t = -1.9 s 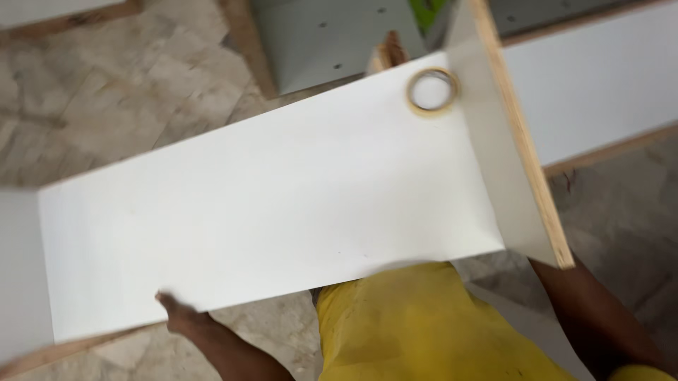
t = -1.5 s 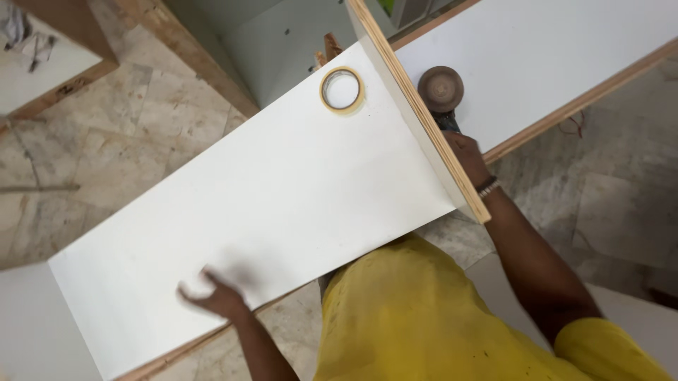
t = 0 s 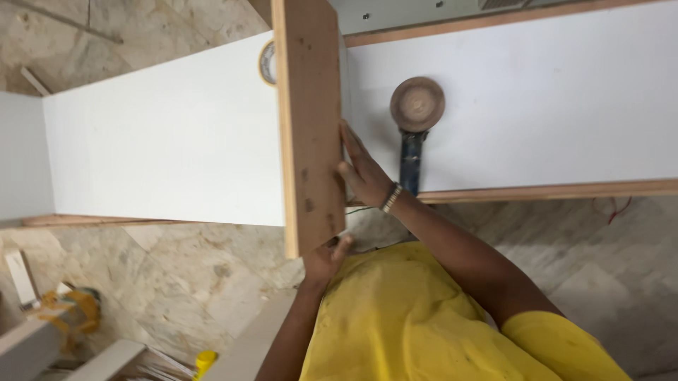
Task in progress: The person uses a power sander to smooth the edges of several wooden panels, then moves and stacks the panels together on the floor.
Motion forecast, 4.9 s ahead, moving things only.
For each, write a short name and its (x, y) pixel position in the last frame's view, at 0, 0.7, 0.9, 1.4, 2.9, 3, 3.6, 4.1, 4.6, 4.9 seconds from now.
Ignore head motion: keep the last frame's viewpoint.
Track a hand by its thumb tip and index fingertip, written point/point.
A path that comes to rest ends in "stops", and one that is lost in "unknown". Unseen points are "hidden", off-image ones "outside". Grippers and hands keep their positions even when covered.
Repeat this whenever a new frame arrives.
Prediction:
white laminated U-shaped plywood panel assembly: (196, 138) (196, 131) (197, 132) (199, 153) (187, 134) stops
angle grinder with blue sanding disc: (413, 138) (413, 138) (413, 138) (413, 137) (404, 213) (407, 210) (393, 236) (374, 246) stops
left hand: (343, 232)/(333, 217) (345, 213)/(335, 205) (344, 216)/(336, 207) (349, 210)/(329, 199) (406, 294)/(399, 259) (419, 295)/(401, 254) (412, 308)/(394, 258) (398, 312)/(387, 280) stops
right hand: (341, 160)/(345, 120) (343, 70)/(346, 39) (332, 72)/(340, 32) (408, 159)/(417, 159) (425, 221)/(393, 210) (426, 212)/(396, 209) (389, 253)/(380, 227) (370, 248)/(366, 242) (366, 255)/(364, 243) (364, 258)/(363, 243)

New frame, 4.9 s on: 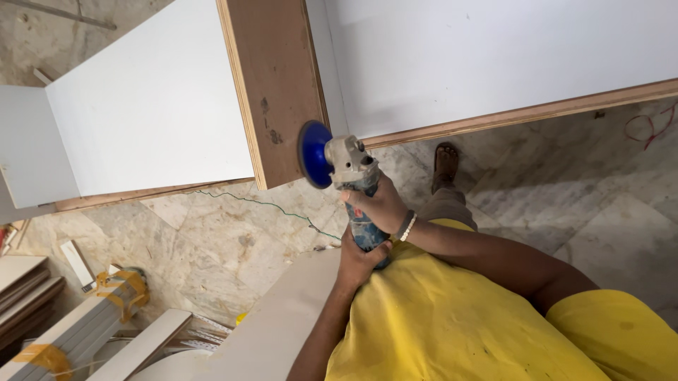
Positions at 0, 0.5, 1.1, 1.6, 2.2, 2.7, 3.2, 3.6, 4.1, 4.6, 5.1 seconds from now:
angle grinder with blue sanding disc: (355, 188) (359, 178) (357, 178) (354, 166) (358, 158) (363, 166) (358, 160) (358, 185) (358, 200) (372, 195) (364, 199)
left hand: (389, 243)/(376, 220) (388, 229)/(377, 212) (387, 228)/(377, 211) (384, 216)/(375, 200) (383, 208)/(375, 194) (387, 211)/(380, 197) (385, 209)/(377, 195) (386, 235)/(377, 218) (388, 255)/(377, 231) (397, 248)/(386, 229) (393, 247)/(384, 228)
right hand: (346, 195)/(346, 182) (344, 176)/(345, 169) (344, 174)/(346, 168) (342, 159)/(343, 157) (343, 150)/(345, 148) (348, 155)/(350, 153) (344, 154)/(346, 150) (346, 182)/(349, 175) (350, 211)/(351, 199) (369, 194)/(368, 188) (361, 194)/(362, 190)

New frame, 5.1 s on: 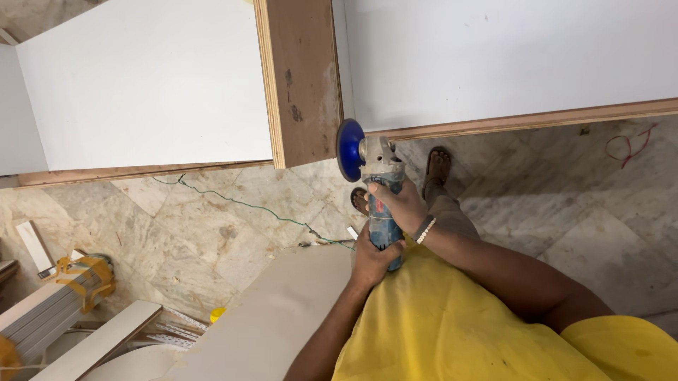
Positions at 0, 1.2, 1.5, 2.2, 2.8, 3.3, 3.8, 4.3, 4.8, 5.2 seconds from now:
angle grinder with blue sanding disc: (380, 190) (380, 167) (382, 178) (409, 174) (465, 146) (419, 135) (378, 174) (371, 166) (372, 120) (373, 119)
left hand: (402, 243)/(392, 223) (402, 230)/(375, 208) (401, 241)/(376, 218) (385, 212)/(380, 196) (316, 143)/(338, 130) (269, 168)/(279, 175) (271, 127)/(233, 105) (273, 114)/(230, 96) (269, 96)/(227, 77) (267, 103)/(226, 84)
right hand: (373, 186)/(372, 182) (375, 160)/(372, 165) (376, 175)/(375, 176) (412, 162)/(405, 162) (472, 130)/(457, 133) (414, 138)/(409, 130) (371, 177)/(370, 166) (366, 166)/(362, 158) (365, 120)/(362, 113) (366, 124)/(362, 106)

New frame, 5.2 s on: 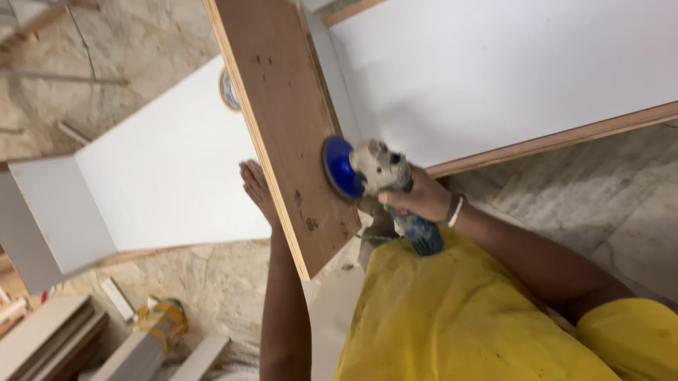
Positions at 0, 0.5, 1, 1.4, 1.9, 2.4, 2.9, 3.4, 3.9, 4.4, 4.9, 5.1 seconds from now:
white laminated U-shaped plywood panel assembly: (196, 164) (188, 156) (190, 154) (189, 153) (187, 152) (187, 155) (179, 152) (181, 148) (190, 147) (188, 145) (194, 148) (193, 148)
angle grinder with blue sanding disc: (389, 188) (386, 167) (378, 149) (363, 124) (358, 104) (354, 88) (350, 73) (345, 77) (343, 79) (357, 116) (350, 83) (362, 132)
left hand: (288, 172)/(249, 162) (287, 167)/(248, 155) (285, 167)/(248, 156) (283, 168)/(248, 156) (281, 166)/(246, 156) (280, 165)/(246, 155) (242, 75)/(257, 70) (241, 81)/(253, 75) (238, 79)/(253, 79) (236, 78)/(255, 83) (234, 76)/(252, 75) (233, 78)/(250, 73)
right hand: (383, 197)/(376, 175) (380, 175)/(375, 159) (371, 158)/(368, 143) (355, 132)/(353, 117) (349, 111)/(348, 100) (346, 90)/(345, 82) (339, 72)/(340, 72) (335, 78)/(333, 68) (333, 84)/(330, 72) (346, 125)/(343, 102) (339, 88)/(337, 79) (354, 148)/(349, 112)

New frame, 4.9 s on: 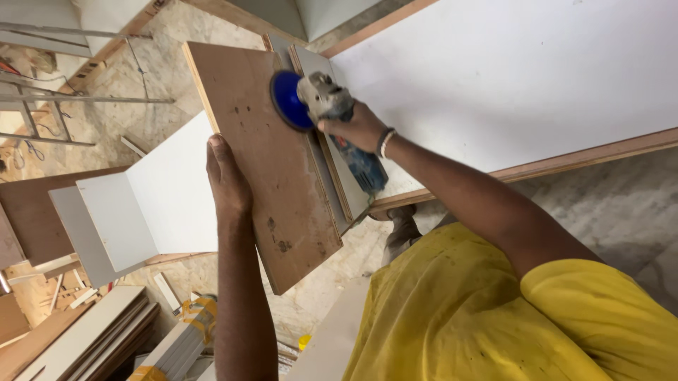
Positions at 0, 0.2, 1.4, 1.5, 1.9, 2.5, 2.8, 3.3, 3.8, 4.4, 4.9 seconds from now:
white laminated U-shaped plywood panel assembly: (196, 185) (196, 185) (194, 191) (193, 191) (192, 196) (196, 207) (197, 212) (198, 215) (200, 213) (205, 201) (198, 193)
angle grinder with blue sanding disc: (333, 122) (342, 166) (357, 214) (355, 221) (357, 222) (350, 232) (342, 220) (329, 210) (325, 190) (327, 138) (318, 110)
left hand: (210, 137)/(235, 128) (210, 139)/(233, 127) (204, 141)/(225, 125) (204, 142)/(223, 127) (204, 146)/(221, 122) (236, 243)/(288, 208) (268, 244)/(302, 210) (276, 244)/(302, 217) (302, 244)/(309, 219) (302, 242)/(310, 219) (292, 242)/(299, 216)
right hand: (321, 128)/(323, 118) (333, 182)/(332, 148) (365, 241)/(363, 203) (365, 248)/(363, 210) (366, 249)/(363, 207) (362, 262)/(355, 223) (352, 255)/(346, 217) (335, 246)/(329, 205) (322, 217)/(319, 180) (316, 164)/(315, 142) (298, 130)/(302, 112)

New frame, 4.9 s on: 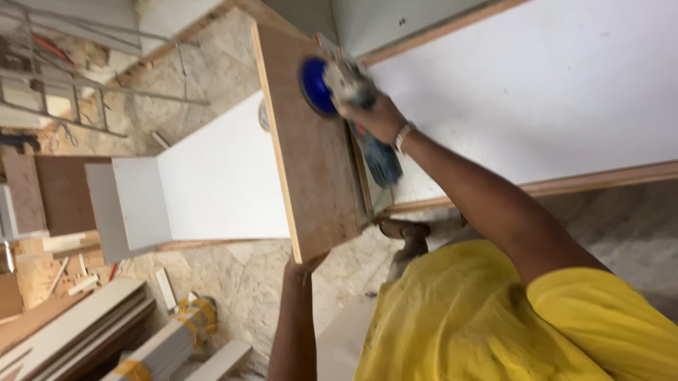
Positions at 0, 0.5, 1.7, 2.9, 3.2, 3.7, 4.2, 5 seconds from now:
angle grinder with blue sanding disc: (355, 108) (345, 94) (320, 96) (361, 137) (372, 158) (373, 164) (373, 159) (363, 108)
left hand: (313, 233)/(321, 210) (308, 204)/(320, 186) (311, 197)/(330, 177) (304, 201)/(328, 178) (303, 202)/(329, 179) (301, 205)/(329, 180) (301, 206)/(332, 181) (290, 205)/(326, 175)
right hand: (336, 122)/(339, 109) (325, 99)/(331, 95) (311, 107)/(313, 91) (351, 144)/(354, 136) (362, 164)/(363, 151) (363, 177)/(367, 168) (364, 171)/(368, 162) (350, 111)/(357, 110)

